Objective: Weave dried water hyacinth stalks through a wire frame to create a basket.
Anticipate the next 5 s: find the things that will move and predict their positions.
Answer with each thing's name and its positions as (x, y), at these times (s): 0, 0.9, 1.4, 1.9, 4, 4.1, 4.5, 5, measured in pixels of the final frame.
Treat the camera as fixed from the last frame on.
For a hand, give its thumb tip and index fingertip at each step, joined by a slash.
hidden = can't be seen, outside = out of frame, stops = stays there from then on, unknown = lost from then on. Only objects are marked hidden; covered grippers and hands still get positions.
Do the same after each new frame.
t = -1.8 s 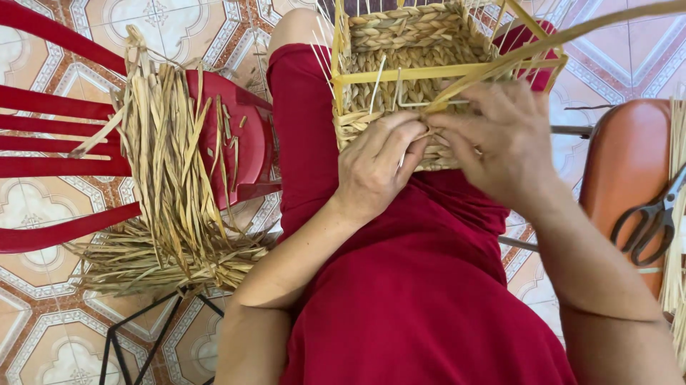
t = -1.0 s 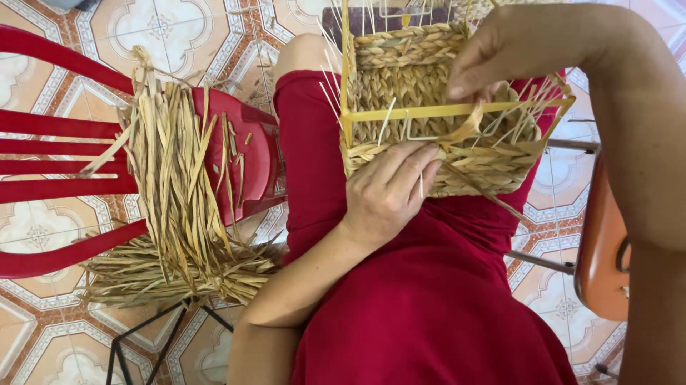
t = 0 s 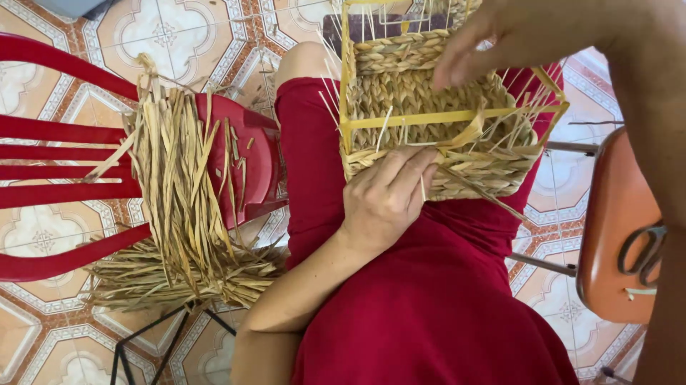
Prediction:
long pale hyacinth stalk: (468, 130) (466, 244) (456, 227) (437, 216) (470, 136) (469, 135) (489, 86) (479, 108)
short brown hyacinth stalk: (482, 192) (492, 195) (502, 203) (502, 201) (496, 198) (495, 200) (488, 195) (480, 193)
left hand: (431, 166)/(430, 153) (431, 160)/(428, 147) (428, 165)/(426, 150) (424, 168)/(425, 157) (468, 151)/(462, 147) (462, 155)/(457, 152) (446, 168)/(442, 164) (414, 170)/(415, 163)
right hand: (457, 74)/(443, 78) (524, 75)/(516, 75) (430, 154)/(415, 150) (433, 137)/(443, 132) (463, 130)/(441, 125) (459, 114)/(438, 109) (641, 54)/(617, 50) (521, 158)/(516, 151)

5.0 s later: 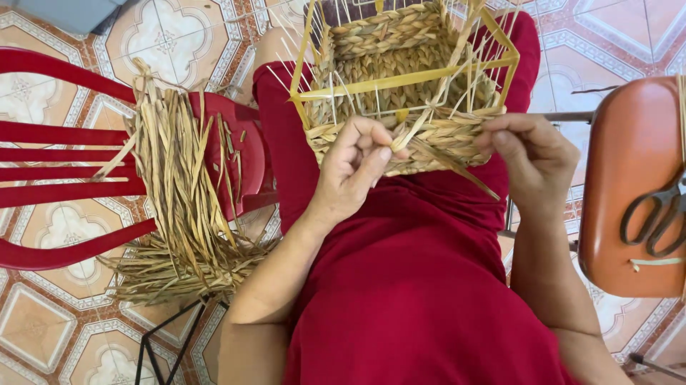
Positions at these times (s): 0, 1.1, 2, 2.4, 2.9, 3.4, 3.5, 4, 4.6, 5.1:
woven basket with yellow wire frame: (402, 86) (395, 83) (396, 86) (401, 82) (395, 87) (397, 87) (395, 91) (429, 82) (397, 97) (378, 107)
long pale hyacinth stalk: (445, 83) (500, 180) hidden hidden hidden (456, 155) (455, 159) (455, 159) (455, 159) hidden
short brown hyacinth stalk: (461, 171) hidden (499, 159) (482, 182) (520, 102) (475, 109) (480, 111) (543, 106) (490, 127) (514, 127)
left hand: (388, 152)/(387, 144) (389, 133)/(418, 117) (414, 138)/(413, 125) (407, 144)/(408, 131) (418, 123)/(418, 111) (427, 112)/(429, 106) (422, 130)/(421, 108) (170, 170)/(159, 167) (141, 162)/(140, 155) (169, 158)/(166, 155)
right hand: (499, 132)/(493, 126) (447, 174)/(453, 154) (433, 116)/(432, 114) (437, 126)/(440, 120) (426, 154)/(427, 149) (489, 121)/(513, 122) (491, 122)/(516, 119) (592, 143)/(578, 145) (512, 142)/(504, 140) (428, 180)/(433, 180)

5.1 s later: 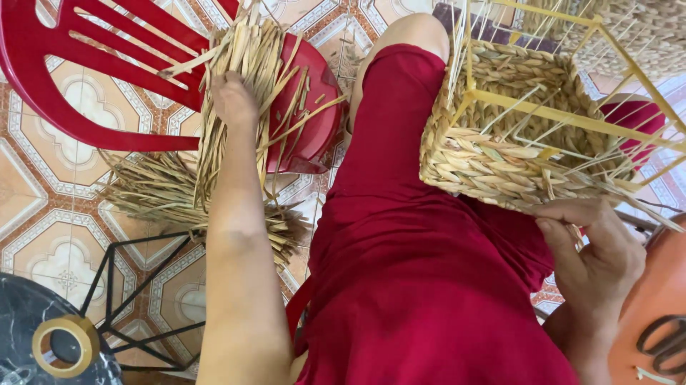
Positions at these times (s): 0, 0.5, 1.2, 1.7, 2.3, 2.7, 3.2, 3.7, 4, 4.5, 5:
woven basket with yellow wire frame: (525, 123) (543, 122) (576, 122) (565, 119) (560, 116) (587, 118) (564, 117) (573, 118) (558, 119) (562, 119) (564, 113)
long pale hyacinth stalk: hidden hidden (572, 208) (573, 178) hidden hidden hidden hidden hidden hidden hidden
golden hyacinth stalk: hidden (320, 33) (485, 117) (631, 191) (650, 187) (647, 185) (657, 171) (683, 195) (659, 195) (645, 185) (635, 179)
left hand: (241, 84)/(240, 79) (305, 65)/(310, 63) (563, 166)/(579, 147) (557, 175)/(568, 166) (571, 156)/(569, 149) (604, 178)/(619, 160) (580, 166)/(588, 159) (590, 173)/(617, 165) (593, 160)/(589, 155) (598, 169)/(604, 159) (549, 155)/(550, 143)
right hand: (542, 213)/(549, 215) (529, 191)/(534, 161) outside (592, 172)/(610, 166) (592, 164)/(607, 169) (612, 209)/(622, 211) (617, 166)/(627, 155) (636, 175)/(633, 173) (638, 200)/(633, 191) (642, 189)/(659, 184) (675, 200)/outside

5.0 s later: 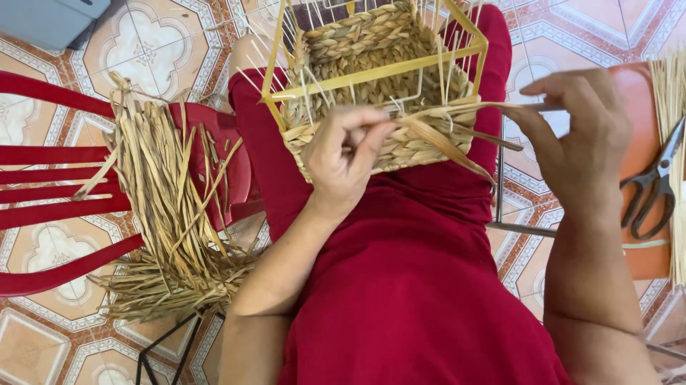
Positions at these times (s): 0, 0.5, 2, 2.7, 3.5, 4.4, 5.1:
golden hyacinth stalk: (477, 107) (473, 112) (471, 101) (490, 120) (555, 117) (542, 85) (502, 107)
left hand: (389, 125)/(379, 117) (430, 112)/(432, 101) (444, 93)/(445, 95) (466, 127)/(465, 86) (465, 104)/(456, 99) (460, 125)/(471, 99) (455, 98)/(472, 105)
right hand: (514, 111)/(534, 101) (485, 144)/(480, 118) (484, 107)/(499, 103) (522, 117)/(528, 122) (480, 82)/(476, 58) (597, 66)/(590, 64) (516, 102)/(524, 90)

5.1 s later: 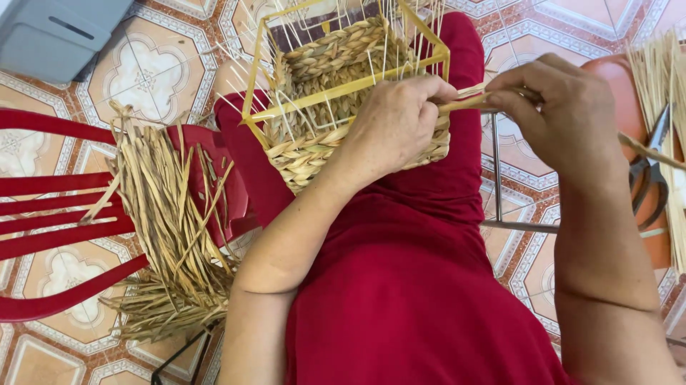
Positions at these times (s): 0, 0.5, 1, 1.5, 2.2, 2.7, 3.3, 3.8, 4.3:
woven basket with yellow wire frame: (348, 96) (341, 100) (396, 97) (398, 100) (382, 103) (372, 106) (379, 98) (386, 98) (387, 92)
golden hyacinth stalk: (477, 102) (471, 49) (374, 40) (403, 115) (405, 120) (397, 140) (331, 121) hidden hidden
left hand: (430, 97)/(448, 102) (457, 80)/(451, 69) (265, 58)/(234, 51) (279, 121)/(278, 101) (280, 125)/(282, 110) (289, 114)/(288, 107) (282, 95)/(290, 99) (298, 118)/(300, 105) (305, 111)/(299, 104)
right hand: (490, 96)/(496, 84) (483, 71)/(480, 64) (560, 39)/(515, 27) (495, 100)/(514, 72) (336, 133)/(323, 122) (289, 164)/(276, 150) (339, 137)/(346, 130) (316, 139)/(328, 133) (344, 115)/(340, 100)

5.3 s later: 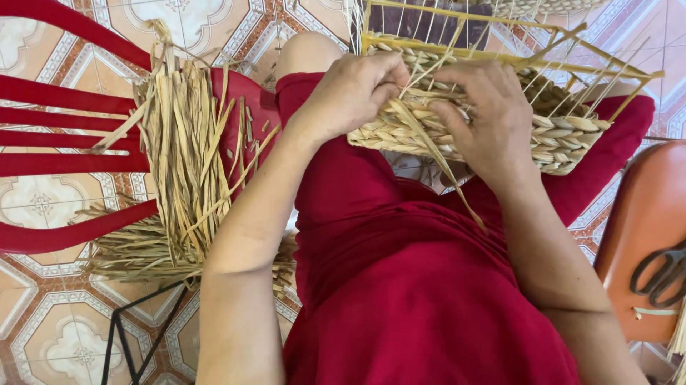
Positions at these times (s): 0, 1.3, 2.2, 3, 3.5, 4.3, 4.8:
woven basket with yellow wire frame: (485, 94) (482, 82) (467, 91) (457, 98) (467, 94) (475, 87) (480, 85)
long tan hyacinth stalk: hidden hidden hidden hidden (529, 189) (520, 142) (516, 132)
left hand: (393, 90)/(393, 86) (188, 143)/(176, 143) (180, 143)/(176, 140) (45, 70)/(56, 89) (411, 139)/(414, 120) (380, 93)/(375, 85) (388, 85)/(379, 81)
right hand: (431, 101)/(443, 78) (597, 136)/(588, 138) (526, 146)/(524, 143) (538, 133)/(538, 120) (605, 197)/(602, 183) (417, 95)/(423, 83) (398, 94)/(409, 82)

